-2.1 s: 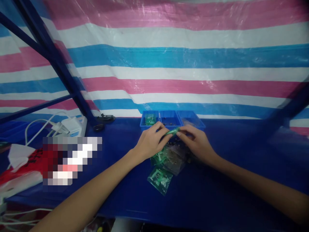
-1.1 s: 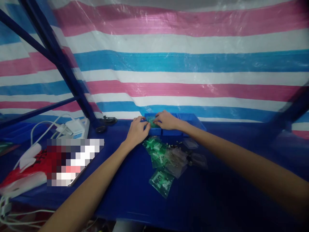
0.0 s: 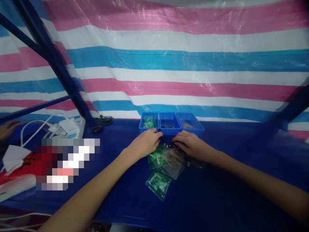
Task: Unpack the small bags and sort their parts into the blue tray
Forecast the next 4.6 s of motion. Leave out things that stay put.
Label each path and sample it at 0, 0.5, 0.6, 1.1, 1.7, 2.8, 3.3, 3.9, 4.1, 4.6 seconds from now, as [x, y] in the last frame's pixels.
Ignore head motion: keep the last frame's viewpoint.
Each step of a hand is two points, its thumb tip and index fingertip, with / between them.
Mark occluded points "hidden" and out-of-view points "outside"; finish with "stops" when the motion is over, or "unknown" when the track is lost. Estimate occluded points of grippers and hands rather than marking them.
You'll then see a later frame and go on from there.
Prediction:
small clear parts bag: hidden [169, 137] [169, 137] [170, 135] [171, 135] [172, 136] [170, 131] [187, 125] stops
left hand: [160, 140]/[163, 138] [168, 133]/[171, 130] [169, 134]/[171, 130] [169, 140]/[172, 129] [169, 140]/[172, 134] [169, 141]/[172, 134] [168, 136]/[169, 127] [160, 134]/[162, 131] [160, 141]/[157, 136] [156, 138]/[154, 138]
right hand: [176, 143]/[171, 144] [172, 141]/[169, 137] [171, 140]/[170, 141] [174, 137]/[173, 139] [175, 136]/[174, 134] [175, 134]/[177, 143] [177, 133]/[175, 134] [191, 120]/[190, 121] [182, 132]/[178, 133] [169, 155]/[163, 153]

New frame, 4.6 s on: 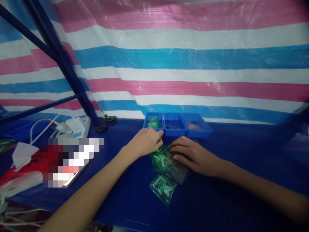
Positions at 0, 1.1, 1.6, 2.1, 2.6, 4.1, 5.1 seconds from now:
green circuit board bag: [162, 159] [179, 135] [180, 135] [178, 136] [180, 138] [154, 122] [154, 122]
left hand: [161, 138]/[159, 139] [176, 140]/[179, 130] [168, 139]/[179, 131] [174, 138]/[175, 135] [178, 139]/[179, 128] [168, 138]/[171, 136] [182, 153]/[177, 149]
right hand: [176, 157]/[169, 154] [183, 137]/[182, 140] [185, 136]/[190, 143] [184, 138]/[181, 134] [185, 135]/[187, 143] [180, 144]/[174, 146] [186, 157]/[181, 146]

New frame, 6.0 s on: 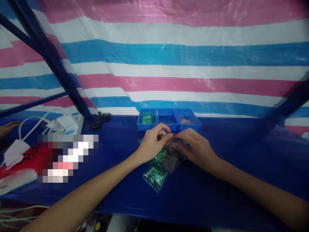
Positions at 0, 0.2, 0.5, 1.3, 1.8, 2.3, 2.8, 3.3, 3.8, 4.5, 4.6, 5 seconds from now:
small clear parts bag: [173, 137] [173, 136] [176, 132] [173, 134] [175, 135] [186, 121] stops
small clear parts bag: hidden hidden hidden hidden hidden [173, 148] [173, 148] [169, 141] [170, 137] [170, 137] [171, 137] [173, 137]
left hand: [172, 134]/[170, 134] [170, 132]/[171, 132] [174, 145]/[175, 135] [170, 139]/[175, 130] [170, 137]/[171, 135] [164, 134]/[165, 131] [166, 141]/[166, 140] [169, 134]/[168, 133] [174, 142]/[175, 133] [166, 134]/[172, 132] [167, 136]/[172, 135] [170, 141]/[173, 132]
right hand: [177, 144]/[174, 140] [179, 139]/[176, 139] [178, 138]/[181, 144] [179, 139]/[175, 131] [180, 135]/[178, 136] [193, 115]/[195, 109] [172, 151]/[169, 149] [176, 141]/[175, 139] [179, 137]/[176, 133] [176, 142]/[174, 140] [176, 142]/[175, 141] [180, 136]/[179, 143]

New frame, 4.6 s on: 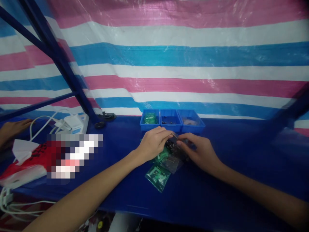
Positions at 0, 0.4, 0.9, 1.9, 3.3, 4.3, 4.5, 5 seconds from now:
small clear parts bag: [174, 137] [176, 137] [176, 134] [190, 122] stops
green circuit board bag: hidden hidden hidden [158, 153] [162, 140] [176, 135] [178, 134] [180, 135]
left hand: [170, 136]/[175, 135] [173, 141]/[177, 132] [174, 139]/[174, 132] [164, 136]/[165, 135] [165, 133]/[164, 133] [171, 143]/[180, 130] [173, 146]/[181, 131] [171, 141]/[182, 129]
right hand: [179, 142]/[178, 142] [183, 137]/[183, 144] [184, 138]/[180, 137] [184, 140]/[179, 139] [179, 144]/[174, 138] [181, 140]/[178, 138] [181, 143]/[176, 138] [181, 145]/[181, 143]

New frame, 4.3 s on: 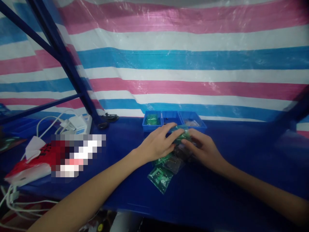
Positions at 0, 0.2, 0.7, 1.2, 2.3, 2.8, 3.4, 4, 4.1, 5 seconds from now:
green circuit board bag: [179, 135] [180, 134] [182, 135] [179, 126] [180, 133] [175, 127] [151, 120] stops
left hand: [173, 143]/[182, 131] [175, 146]/[184, 132] [173, 141]/[184, 130] [172, 137]/[182, 126] [178, 144]/[181, 128] [170, 132]/[175, 121] [148, 119]/[148, 120] [167, 139]/[169, 140] [167, 140]/[169, 141] [175, 138]/[175, 138]
right hand: [183, 140]/[180, 138] [183, 142]/[179, 138] [183, 145]/[183, 143] [187, 140]/[183, 132] [187, 134]/[191, 143] [184, 135]/[179, 131] [156, 120]/[153, 122] [179, 141]/[176, 142] stops

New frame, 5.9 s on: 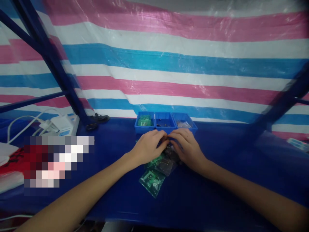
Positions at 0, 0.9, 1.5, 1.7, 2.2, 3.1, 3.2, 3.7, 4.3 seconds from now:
small clear parts bag: [168, 139] [170, 141] [171, 141] [171, 141] [172, 142] [183, 124] stops
small green circuit board bag: hidden hidden hidden hidden hidden [147, 142] [147, 141] [149, 133] [165, 141]
left hand: [168, 141]/[167, 141] [168, 144]/[169, 142] [169, 144]/[169, 142] [171, 146]/[168, 143] [168, 140]/[165, 141] [148, 145]/[155, 140] [145, 146]/[155, 140] [150, 132]/[156, 131] [165, 132]/[164, 131]
right hand: [173, 141]/[168, 137] [171, 140]/[170, 144] [172, 139]/[175, 148] [172, 140]/[175, 149] [171, 143]/[170, 143] [168, 153]/[163, 149] [166, 159]/[160, 150] [164, 169]/[155, 156] [171, 148]/[167, 139]

